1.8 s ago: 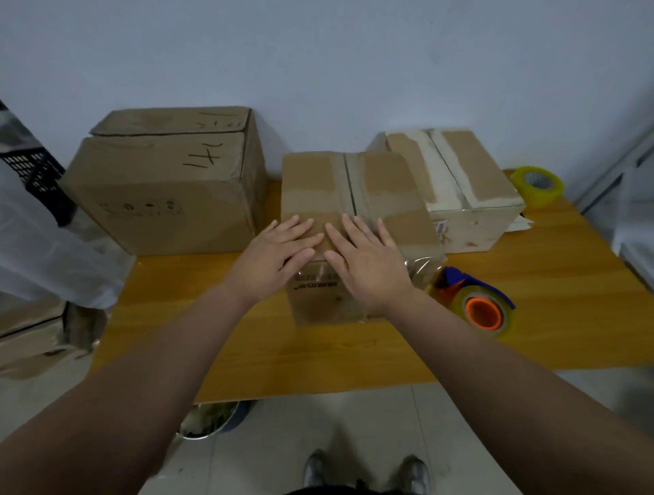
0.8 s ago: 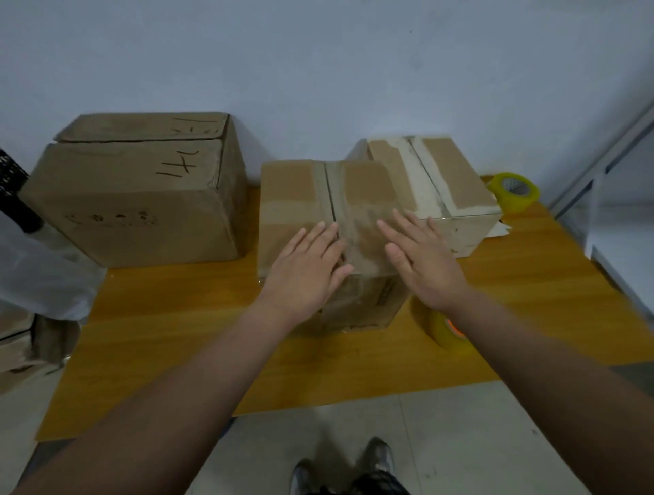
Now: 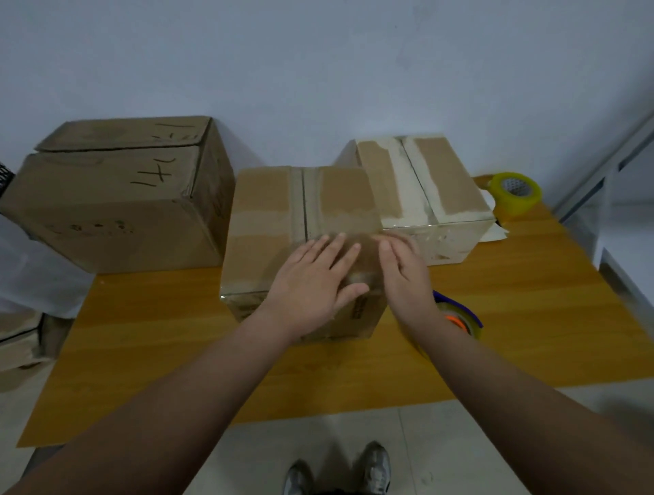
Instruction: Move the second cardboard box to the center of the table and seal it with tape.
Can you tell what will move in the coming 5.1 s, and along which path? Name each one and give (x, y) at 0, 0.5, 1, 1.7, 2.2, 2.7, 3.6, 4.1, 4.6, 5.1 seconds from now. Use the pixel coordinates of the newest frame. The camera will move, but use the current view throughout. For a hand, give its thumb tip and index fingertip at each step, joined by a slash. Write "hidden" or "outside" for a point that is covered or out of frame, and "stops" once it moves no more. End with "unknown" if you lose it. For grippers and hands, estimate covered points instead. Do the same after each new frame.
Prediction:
brown cardboard box with black printed logo: (305, 245) (306, 247) (308, 256) (256, 294) (274, 283) (259, 277) (317, 239) (319, 244) (308, 251) (308, 251)
blue and orange tape dispenser with tape roll: (459, 317) (459, 317) (459, 317) (459, 317) (459, 317) (459, 317) (439, 327) (454, 313) (415, 293) (334, 302)
left hand: (368, 282)/(360, 235) (338, 295)/(335, 246) (239, 309)/(247, 267) (308, 375)/(310, 324) (240, 341)/(246, 278) (251, 364)/(278, 311) (384, 275)/(389, 252) (393, 275)/(386, 247) (371, 246)/(369, 271) (284, 267)/(281, 278)
right hand: (386, 241)/(369, 234) (377, 246)/(370, 229) (382, 246)/(373, 230) (330, 285)/(362, 267) (366, 251)/(367, 285) (309, 259)/(353, 230) (445, 334)/(449, 300) (454, 320)/(467, 273) (413, 313)/(421, 242) (343, 311)/(322, 247)

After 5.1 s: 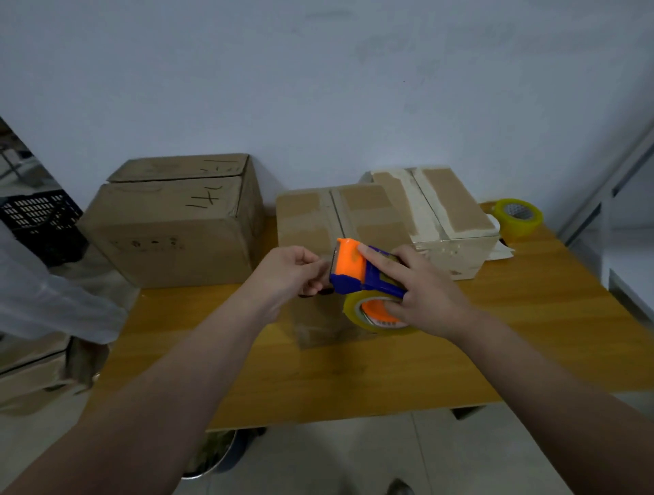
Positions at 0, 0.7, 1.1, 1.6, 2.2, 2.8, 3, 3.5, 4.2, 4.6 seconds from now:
brown cardboard box with black printed logo: (339, 250) (339, 250) (339, 250) (339, 250) (339, 250) (339, 250) (339, 250) (338, 259) (348, 257) (351, 257)
blue and orange tape dispenser with tape roll: (370, 286) (345, 268) (332, 266) (331, 264) (339, 268) (338, 267) (339, 268) (338, 264) (444, 244) (467, 242)
left hand: (325, 263)/(324, 271) (260, 272)/(248, 293) (256, 278)/(247, 295) (281, 296)/(281, 315) (260, 290)/(259, 297) (292, 293)/(274, 257) (298, 301)/(296, 251) (300, 296)/(305, 267) (304, 284)/(308, 251) (306, 282)/(306, 249)
right hand: (373, 302)/(360, 242) (354, 273)/(324, 242) (346, 273)/(316, 249) (345, 268)/(323, 255) (346, 271)/(322, 254) (346, 270)/(323, 253) (346, 268)/(323, 253) (346, 270)/(320, 253) (420, 262)/(386, 236) (429, 257)/(398, 241)

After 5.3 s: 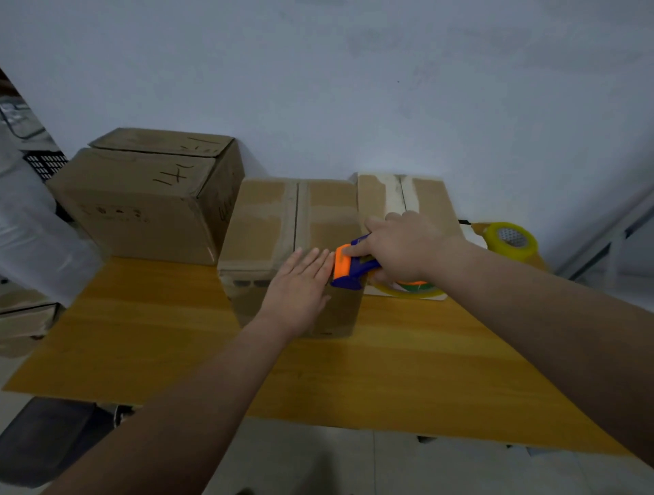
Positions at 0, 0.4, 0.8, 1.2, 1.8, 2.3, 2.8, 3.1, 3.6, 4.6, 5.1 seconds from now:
brown cardboard box with black printed logo: (293, 253) (298, 253) (302, 254) (303, 252) (303, 249) (304, 248) (308, 245) (308, 245) (304, 249) stops
blue and orange tape dispenser with tape roll: (370, 265) (430, 263) (447, 265) (452, 272) (412, 286) (442, 319) (406, 342) (403, 344) stops
left hand: (333, 287)/(333, 243) (333, 286)/(332, 247) (373, 284)/(358, 235) (369, 273)/(367, 239) (373, 272)/(368, 238) (378, 273)/(367, 239) (381, 273)/(366, 242) (384, 277)/(364, 246) (360, 280)/(356, 236) (343, 275)/(339, 236) (341, 281)/(339, 239)
right hand: (362, 273)/(342, 249) (417, 278)/(388, 236) (435, 277)/(412, 234) (454, 294)/(426, 250) (401, 282)/(387, 261) (426, 314)/(414, 285) (404, 323)/(409, 338) (396, 313)/(401, 313) (393, 258)/(405, 246) (363, 284)/(370, 263) (356, 283)/(352, 248)

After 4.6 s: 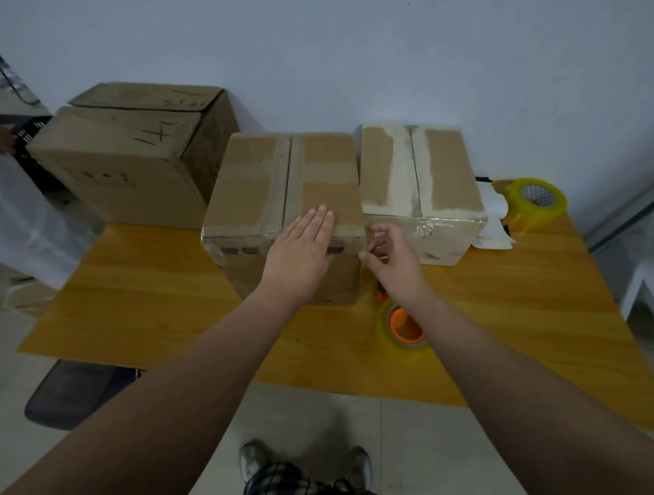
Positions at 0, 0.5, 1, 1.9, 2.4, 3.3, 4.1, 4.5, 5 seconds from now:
brown cardboard box with black printed logo: (286, 214) (284, 212) (283, 213) (278, 219) (251, 215) (247, 210) (269, 209) stops
left hand: (335, 240)/(330, 197) (333, 247)/(331, 200) (346, 261)/(335, 206) (216, 273)/(212, 220) (209, 205)/(229, 199) (204, 222)/(224, 197) (279, 240)/(301, 200) (285, 238)/(300, 206) (303, 259)/(313, 218)
right hand: (359, 250)/(367, 227) (351, 249)/(346, 210) (345, 263)/(342, 211) (337, 284)/(344, 225) (214, 208)/(236, 190) (235, 228)/(265, 193) (317, 272)/(320, 218) (312, 257)/(318, 220) (318, 239)/(321, 210)

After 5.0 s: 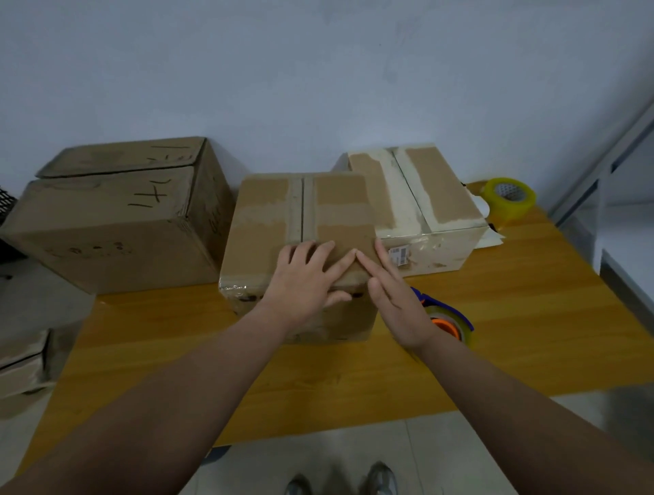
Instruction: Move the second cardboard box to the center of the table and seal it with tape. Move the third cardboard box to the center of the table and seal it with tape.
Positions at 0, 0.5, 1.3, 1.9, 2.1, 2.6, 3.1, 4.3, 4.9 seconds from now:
brown cardboard box with black printed logo: (300, 253) (302, 250) (308, 254) (265, 303) (260, 301) (277, 272) (293, 211) (301, 180) (301, 180)
large cardboard box with handwritten marks: (121, 214) (121, 214) (121, 214) (121, 214) (121, 214) (121, 214) (121, 214) (130, 212) (135, 224)
left hand: (347, 298)/(343, 255) (361, 284)/(363, 241) (230, 294)/(248, 256) (317, 392)/(323, 340) (323, 364)/(314, 301) (199, 299)/(206, 264) (243, 223)/(243, 199) (101, 232)/(96, 206) (55, 231)/(42, 218)
right hand: (365, 277)/(357, 248) (375, 240)/(362, 251) (375, 233)/(371, 243) (331, 295)/(363, 265) (300, 341)/(339, 286) (334, 307)/(350, 249) (347, 226)/(356, 198) (157, 235)/(165, 189) (162, 246)/(167, 209)

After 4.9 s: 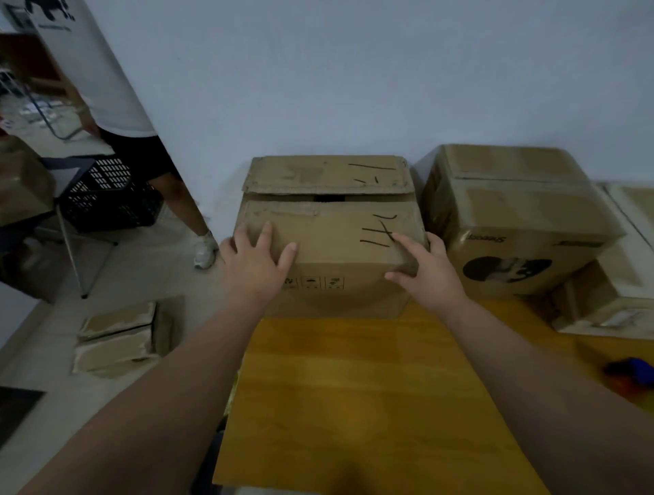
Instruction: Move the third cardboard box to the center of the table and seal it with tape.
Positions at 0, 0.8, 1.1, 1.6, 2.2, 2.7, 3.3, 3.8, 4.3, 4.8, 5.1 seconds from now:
blue and orange tape dispenser with tape roll: (632, 376) (632, 376) (632, 376) (633, 387) (635, 401) (629, 415) outside (646, 319) (634, 334) (633, 339) outside
large cardboard box with handwritten marks: (327, 235) (436, 433) (518, 475) (616, 423) (630, 403) outside (624, 416) outside outside stops
left hand: (291, 241)/(266, 222) (398, 473)/(352, 430) outside/(429, 464) outside/(574, 420) outside outside (566, 367)/(514, 312) (584, 401)/(506, 326) (620, 349)/(568, 338) (630, 337)/(639, 351) (487, 328)/(491, 352)
right hand: (385, 270)/(394, 231) (566, 454)/(572, 406) outside outside outside outside outside outside outside outside outside

